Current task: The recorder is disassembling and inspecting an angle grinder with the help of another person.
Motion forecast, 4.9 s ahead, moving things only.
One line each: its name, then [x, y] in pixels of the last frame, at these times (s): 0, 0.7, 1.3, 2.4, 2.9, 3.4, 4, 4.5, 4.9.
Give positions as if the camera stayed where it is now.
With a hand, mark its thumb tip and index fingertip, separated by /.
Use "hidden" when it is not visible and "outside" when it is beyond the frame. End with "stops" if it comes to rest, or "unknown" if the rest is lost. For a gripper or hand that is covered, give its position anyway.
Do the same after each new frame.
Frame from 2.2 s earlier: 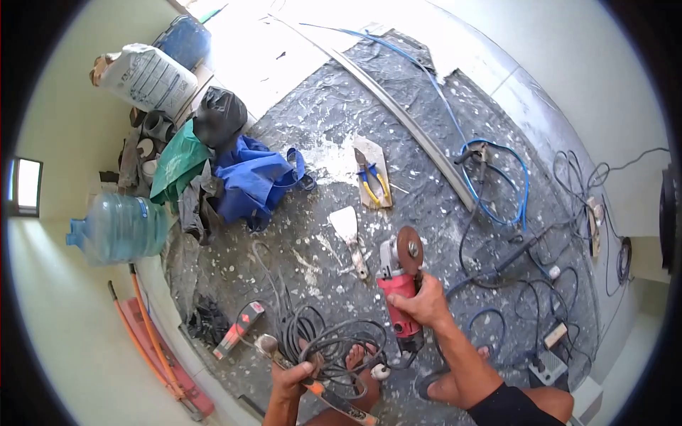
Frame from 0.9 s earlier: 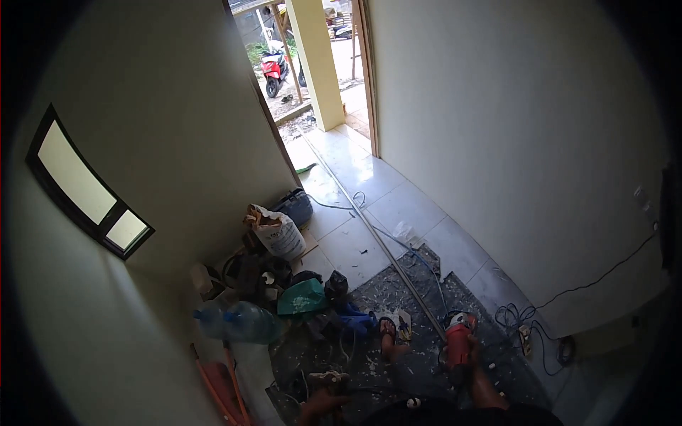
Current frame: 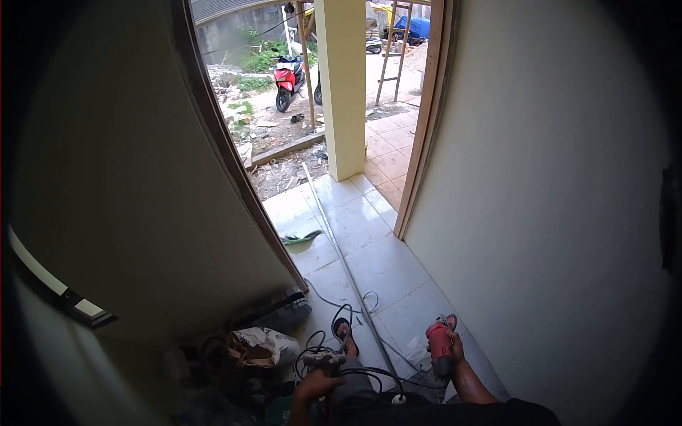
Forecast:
red angle grinder: [440, 343] [390, 212] [392, 150] [420, 102] [407, 90] [387, 78] [372, 86] [366, 101] [365, 111]
hammer with orange and black handle: [324, 371] [315, 208] [338, 137] [379, 86] [374, 77] [361, 76] [353, 89] [354, 106] [355, 116]
coiled black power cord: [328, 364] [330, 226] [348, 151] [385, 96] [378, 85] [364, 83] [358, 96] [353, 112] [352, 123]
left hand: [345, 382]/[338, 371] [324, 226]/[320, 227] [343, 154]/[342, 156] [385, 96]/[382, 101] [378, 84]/[374, 89] [365, 83]/[363, 86] [355, 95]/[352, 97] [353, 111]/[350, 113] [354, 121]/[351, 123]
right hand: [450, 330]/[432, 335] [396, 201]/[382, 208] [398, 141]/[392, 146] [424, 97]/[417, 101] [409, 86]/[404, 90] [387, 74]/[384, 79] [371, 83]/[369, 87] [365, 99]/[365, 101] [364, 109]/[364, 111]

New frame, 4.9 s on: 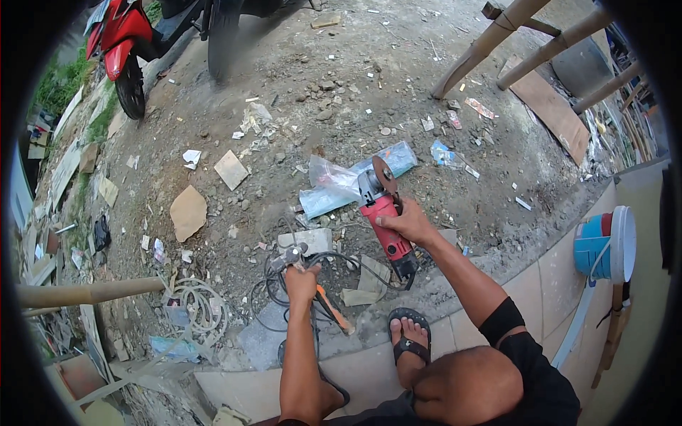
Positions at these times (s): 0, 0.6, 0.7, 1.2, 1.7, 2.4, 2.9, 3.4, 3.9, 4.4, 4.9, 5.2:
red angle grinder: [387, 222] [389, 240] [387, 242] [388, 241] [388, 241] [386, 231] [379, 259] [356, 289] [377, 304] [377, 291] [365, 295] [363, 295]
hammer with orange and black handle: [315, 289] [353, 289] [352, 278] [404, 209] [417, 206] stops
coiled black power cord: [304, 282] [315, 273] [303, 277] stops
left hand: [319, 264]/[307, 262] [350, 276]/[347, 262] [348, 263]/[344, 251] [377, 237]/[375, 229] [379, 267]/[367, 260] [376, 260]/[368, 256] [342, 224]/[362, 222] [318, 259]/[346, 241] [353, 272]/[376, 258] [351, 261]/[370, 247] [329, 277]/[351, 250] [327, 279]/[354, 256]
right hand: [381, 220]/[382, 208] [384, 246]/[395, 230] [383, 241]/[396, 228] [407, 232]/[409, 220] [422, 214]/[430, 212] [387, 252]/[402, 232] [385, 246]/[365, 248] [362, 261]/[382, 257] [378, 242]/[365, 236] [371, 219]/[358, 225] [334, 239]/[333, 229] [330, 236]/[320, 242]

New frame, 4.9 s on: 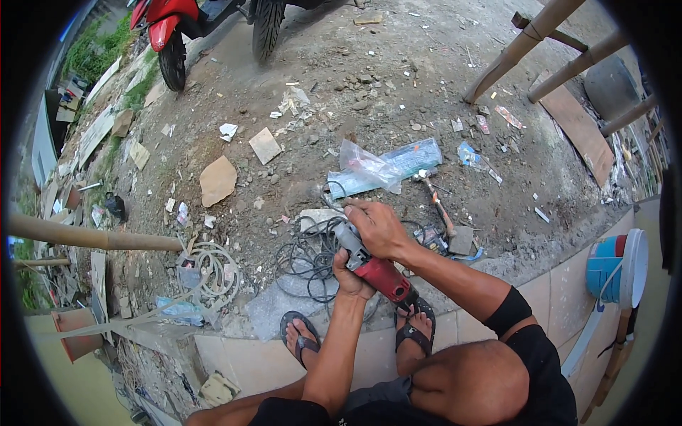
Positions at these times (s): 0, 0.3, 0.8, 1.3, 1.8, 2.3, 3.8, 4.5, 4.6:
red angle grinder: [372, 268] [369, 268] [369, 266] [380, 268] [362, 257] [366, 255] [370, 267] [377, 277] [378, 277]
left hand: [339, 249]/[364, 228] [337, 251]/[366, 234] [339, 246]/[362, 232] [348, 249]/[370, 236] [329, 248]/[359, 235] [331, 252]/[361, 234] [334, 254]/[369, 241] [351, 253]/[386, 254] [350, 254]/[386, 254]
right hand: [349, 210]/[349, 204] [345, 207]/[335, 215] [350, 209]/[343, 206] [370, 205]/[354, 209] [384, 292]/[388, 251] [393, 285]/[387, 246] [379, 232]/[379, 225] [370, 225]/[376, 239] [369, 225]/[374, 239]

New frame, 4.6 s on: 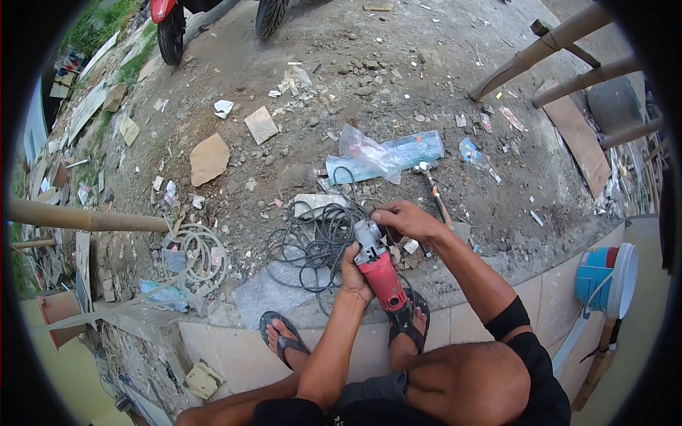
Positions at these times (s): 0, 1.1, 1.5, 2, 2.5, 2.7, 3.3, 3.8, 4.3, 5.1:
red angle grinder: [379, 271] [369, 268] [366, 255] [368, 253] [367, 253] [367, 252] [363, 252] [361, 253] stops
left hand: [350, 244]/[385, 246] [331, 255]/[371, 242] [330, 245]/[369, 235] [332, 242]/[370, 234] [328, 248]/[367, 234] [327, 248]/[366, 233] [323, 249]/[362, 232] [322, 250]/[358, 233] [323, 251]/[359, 234] [321, 256]/[359, 239]
right hand: [373, 216]/[375, 230] [387, 254]/[382, 240] [385, 294]/[391, 263] [387, 290]/[395, 258] [390, 287]/[393, 252] [389, 286]/[391, 250] [389, 284]/[390, 249] [389, 285]/[389, 248] [389, 285]/[387, 246] [389, 287]/[393, 254]

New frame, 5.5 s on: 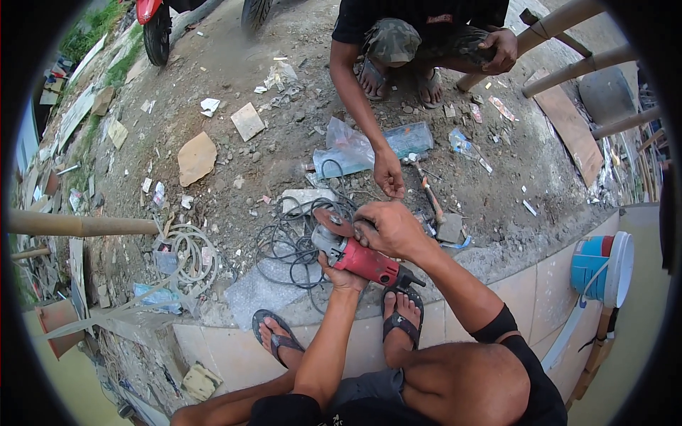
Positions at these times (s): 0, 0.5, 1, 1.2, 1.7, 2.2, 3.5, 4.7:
red angle grinder: [360, 259] [359, 260] [358, 251] [356, 250] [359, 247] [363, 243] [357, 243] [358, 245]
left hand: [315, 256]/[349, 229] [316, 254]/[352, 233] [320, 247]/[359, 235] [319, 245]/[358, 233] [323, 241]/[362, 228] [325, 241]/[365, 226] [319, 239]/[359, 225] [321, 242]/[360, 231]
right hand: [362, 227]/[360, 219] [373, 226]/[377, 224] [373, 286]/[385, 255] [376, 282]/[382, 244] [380, 281]/[383, 240] [384, 273]/[387, 235] [381, 274]/[385, 235] [380, 277]/[385, 244]

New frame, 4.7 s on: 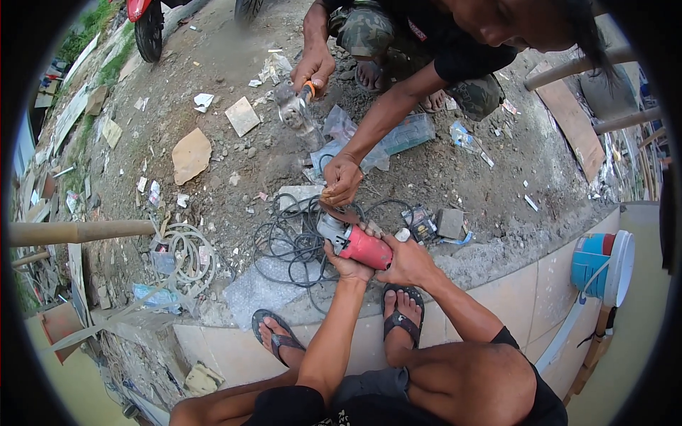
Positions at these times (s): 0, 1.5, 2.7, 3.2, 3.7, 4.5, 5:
red angle grinder: [358, 244] [352, 236] [348, 236] [348, 240] [349, 246] [346, 233] [346, 232]
left hand: [321, 241]/[360, 229] [314, 229]/[355, 218] [310, 232]/[351, 219] [312, 235]/[351, 223] [315, 242]/[351, 231] [307, 228]/[349, 216] [307, 228]/[349, 216]
right hand: [382, 276]/[386, 242] [374, 270]/[382, 235] [372, 269]/[380, 234] [373, 272]/[380, 239] [375, 279]/[382, 247] [370, 266]/[379, 232] [370, 266]/[378, 232]

